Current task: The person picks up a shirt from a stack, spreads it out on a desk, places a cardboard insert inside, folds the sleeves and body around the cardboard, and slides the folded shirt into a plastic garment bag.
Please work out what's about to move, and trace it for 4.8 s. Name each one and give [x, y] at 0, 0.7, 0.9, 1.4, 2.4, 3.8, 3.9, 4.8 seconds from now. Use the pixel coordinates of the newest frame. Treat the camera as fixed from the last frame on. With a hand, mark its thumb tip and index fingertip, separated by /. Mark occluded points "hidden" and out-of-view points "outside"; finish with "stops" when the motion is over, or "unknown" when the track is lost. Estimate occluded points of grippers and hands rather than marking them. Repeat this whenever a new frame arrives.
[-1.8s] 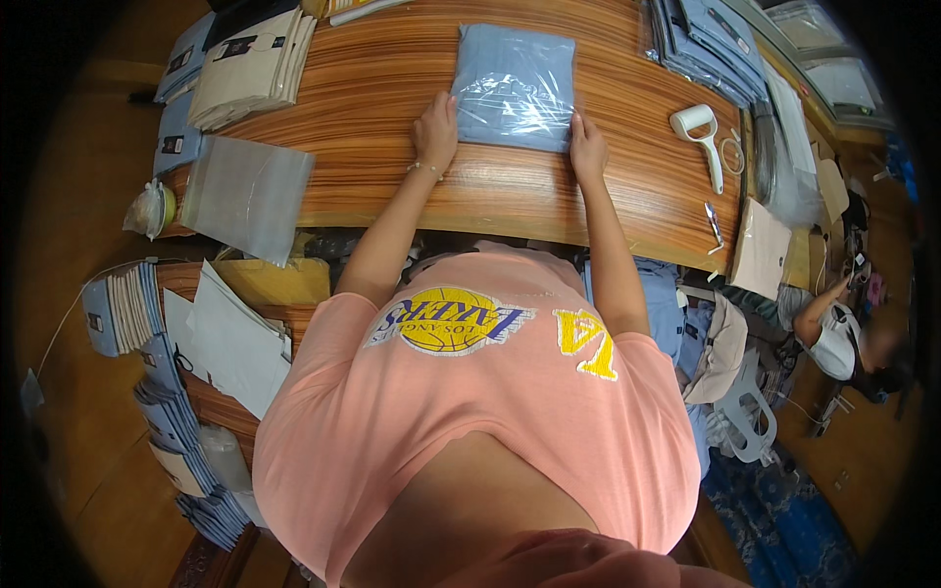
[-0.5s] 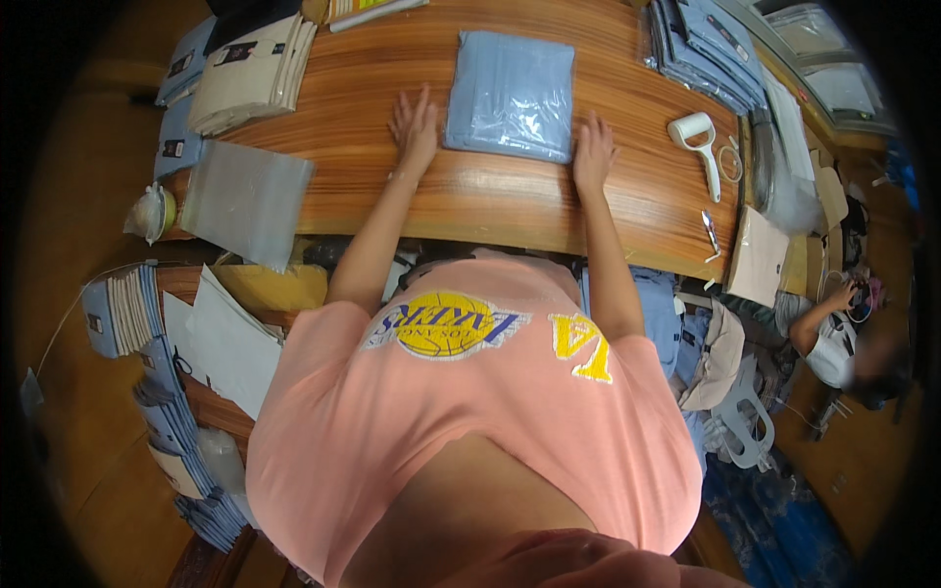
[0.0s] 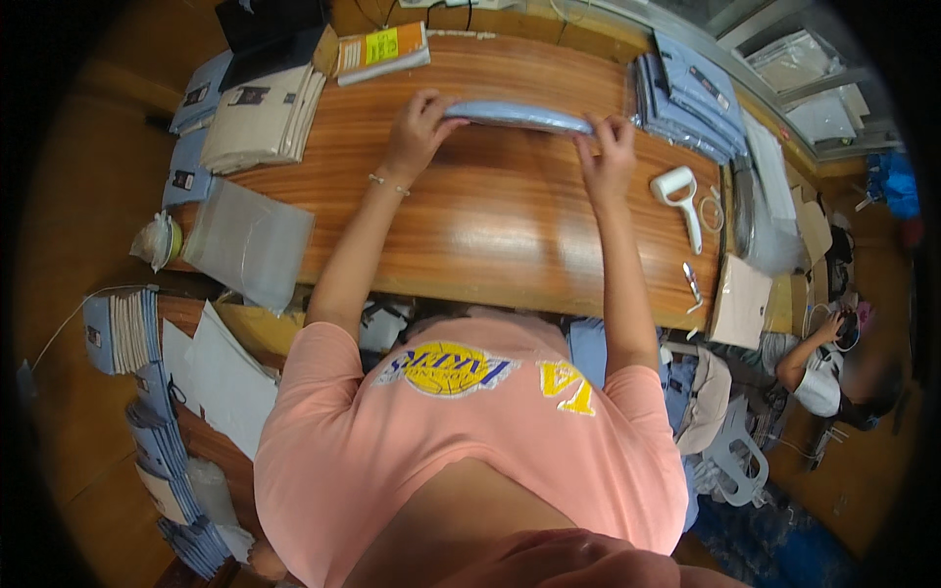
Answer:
folded blue shirt in clear plastic bag: [519, 116] [507, 168] [506, 165] [506, 169] [498, 175] [352, 170] [238, 153] [197, 167]
left hand: [459, 123]/[455, 96] [504, 125]/[502, 109] unknown
right hand: [578, 137]/[584, 115] [511, 126]/[519, 111] [509, 125]/[517, 112] [510, 129]/[514, 115] [534, 125]/[544, 107] [424, 121]/[416, 107] [409, 118]/[406, 103] [418, 178]/[415, 154]

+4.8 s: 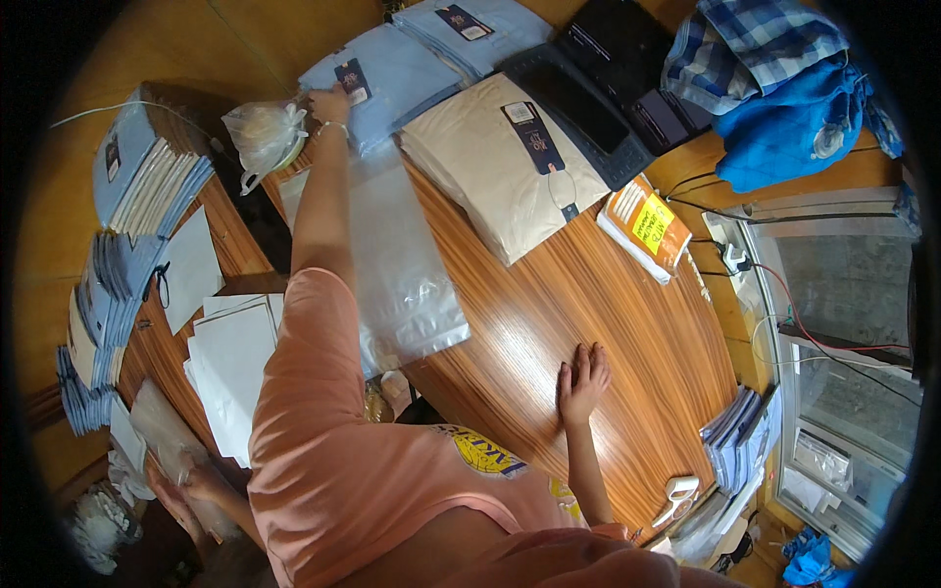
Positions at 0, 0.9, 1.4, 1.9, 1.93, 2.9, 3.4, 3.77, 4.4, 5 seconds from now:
folded blue shirt in clear plastic bag: [379, 81] [387, 102] stops
left hand: [340, 81]/[312, 90] [537, 274]/[529, 228] [594, 484]/[614, 470] [595, 495]/[605, 495] stops
right hand: [567, 366]/[583, 346] [566, 360]/[583, 343] [542, 491]/[546, 479] [544, 544]/[551, 540] [535, 541]/[541, 538] [486, 519]/[486, 516] [462, 517]/[461, 515] [472, 515]/[471, 513] [464, 523]/[462, 521] [464, 514]/[462, 513]

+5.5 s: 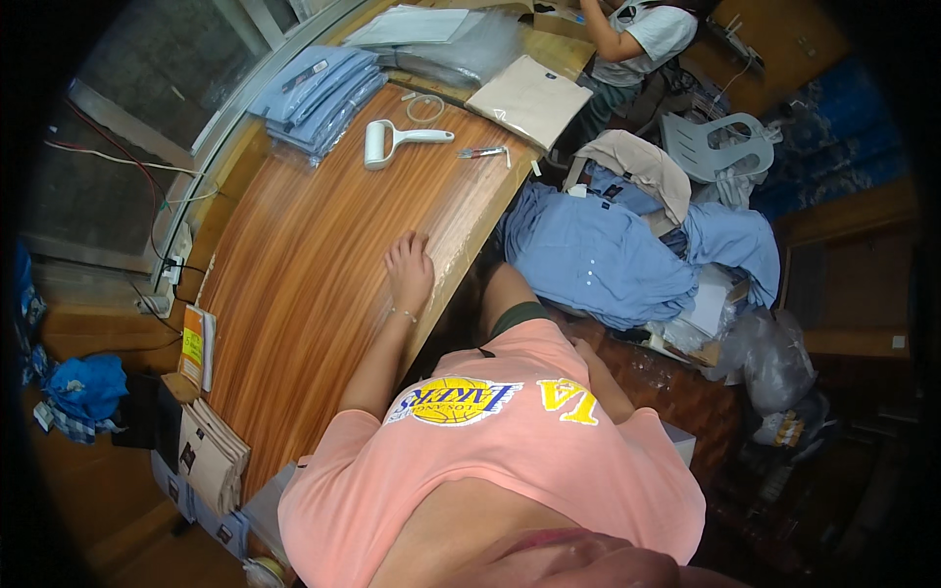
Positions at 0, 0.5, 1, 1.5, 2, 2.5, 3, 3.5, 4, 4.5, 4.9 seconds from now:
loose light blue polo shirt: [597, 259] [597, 259] [597, 259] [597, 259] [597, 259] [597, 259] [597, 259] [597, 259] [583, 256] [597, 249] [621, 238]
left hand: [423, 254]/[423, 238] [420, 256]/[420, 241] [425, 255]/[424, 239] [425, 254]/[424, 238] [423, 255]/[424, 240] [424, 255]/[424, 241] [425, 257]/[422, 240] [520, 253]/[522, 233] [491, 345]/[485, 338] [519, 293]/[515, 284] [576, 256]/[579, 248]
right hand: [561, 348]/[567, 344] [557, 345]/[563, 341] [558, 341]/[562, 338] [557, 340]/[562, 338] [558, 337]/[562, 334] [563, 330]/[566, 327] [575, 315]/[576, 315] [601, 262]/[601, 257] [624, 248]/[627, 250] [624, 257]/[624, 238] [621, 270]/[616, 238]

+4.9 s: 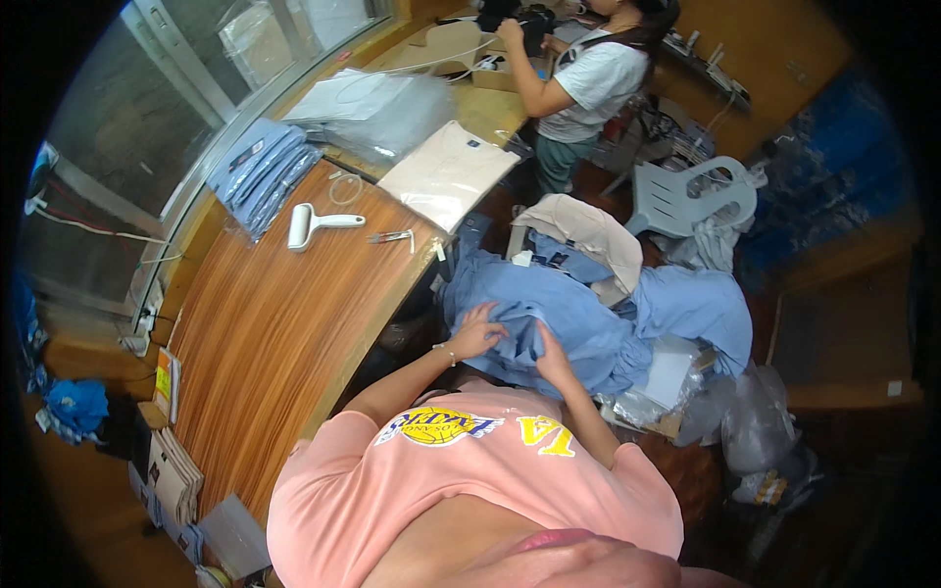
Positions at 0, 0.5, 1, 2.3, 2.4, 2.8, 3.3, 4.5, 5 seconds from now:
loose light blue polo shirt: [537, 323] [556, 327] [610, 268] [520, 333] [508, 360] [505, 333] [515, 346] [197, 353] [227, 357]
left hand: [494, 338]/[500, 329] [509, 286]/[524, 275] [511, 313]/[518, 306] [426, 328]/[427, 326] [420, 358]/[416, 353] [377, 335]/[389, 335] [359, 401]/[353, 393] [57, 274]/[56, 270] [137, 408]/[129, 407]
right hand: [540, 355]/[537, 320] [613, 353]/[628, 323] [608, 369]/[620, 363] [609, 316]/[610, 313] [595, 334]/[596, 332] [609, 277]/[608, 280] [608, 284]/[608, 284] [493, 21]/outside [245, 475]/[236, 466]

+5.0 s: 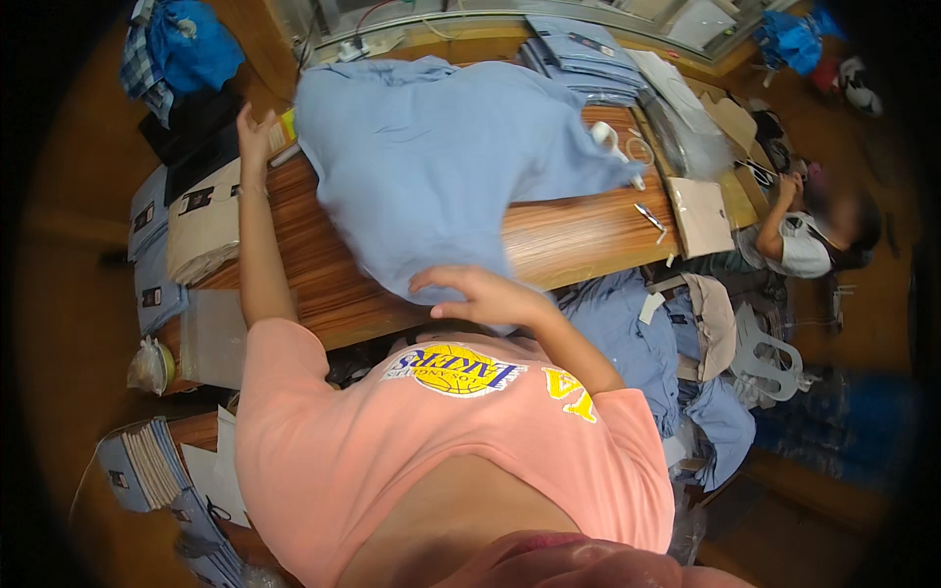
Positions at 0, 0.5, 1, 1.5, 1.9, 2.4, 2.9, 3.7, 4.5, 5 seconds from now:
loose light blue polo shirt: [441, 162] [421, 166] [442, 189] [438, 214] [423, 213] [432, 202] [467, 187] [446, 190] [422, 223] [422, 223]
left hand: [274, 110]/[259, 101] [334, 253]/[311, 243] [288, 286]/[289, 293] [329, 290]/[310, 280] [339, 236]/[324, 223] [291, 198]/[286, 201] [282, 195]/[274, 199] [338, 226]/[327, 205] [355, 294]/[334, 277] [273, 324]/[253, 320]
right hand: [444, 299]/[435, 280] [537, 211]/[540, 201] [587, 244]/[592, 230] [593, 248]/[599, 225] [555, 207]/[558, 184] [510, 122]/[506, 114] [531, 99]/[527, 93] [520, 173]/[526, 146] [567, 232]/[578, 206] [517, 161]/[527, 137]

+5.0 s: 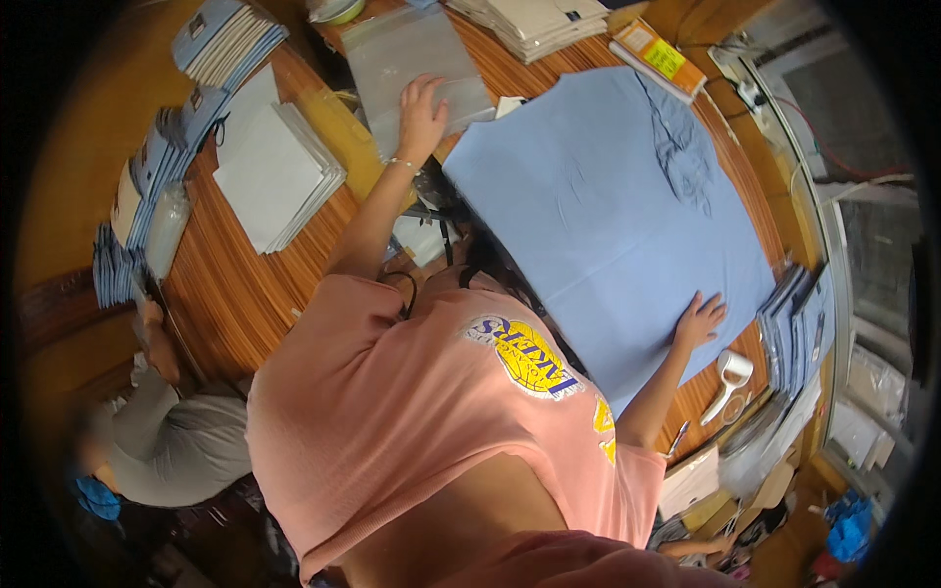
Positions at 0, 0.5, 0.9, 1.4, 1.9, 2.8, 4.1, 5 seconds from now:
loose light blue polo shirt: [610, 228] [610, 228] [610, 228] [610, 228] [610, 228] [610, 228] [610, 228] [614, 255]
thin cardboard insert sheet: [269, 176] [268, 178] [468, 149] [595, 201] [575, 183] [567, 174] [564, 172] [552, 166]
left hand: [448, 104]/[443, 82] [317, 190]/[305, 170] [439, 84]/[450, 87] [569, 85]/[578, 79] [497, 118]/[503, 84] [518, 194]/[542, 172] [517, 199]/[523, 181] [453, 220]/[463, 225]
right hand: [699, 291]/[722, 293] [637, 275]/[657, 257] [586, 201]/[623, 162] [619, 259]/[629, 252] [604, 243]/[616, 237] [595, 230]/[615, 212] [599, 278]/[611, 263] [588, 416]/[592, 413]

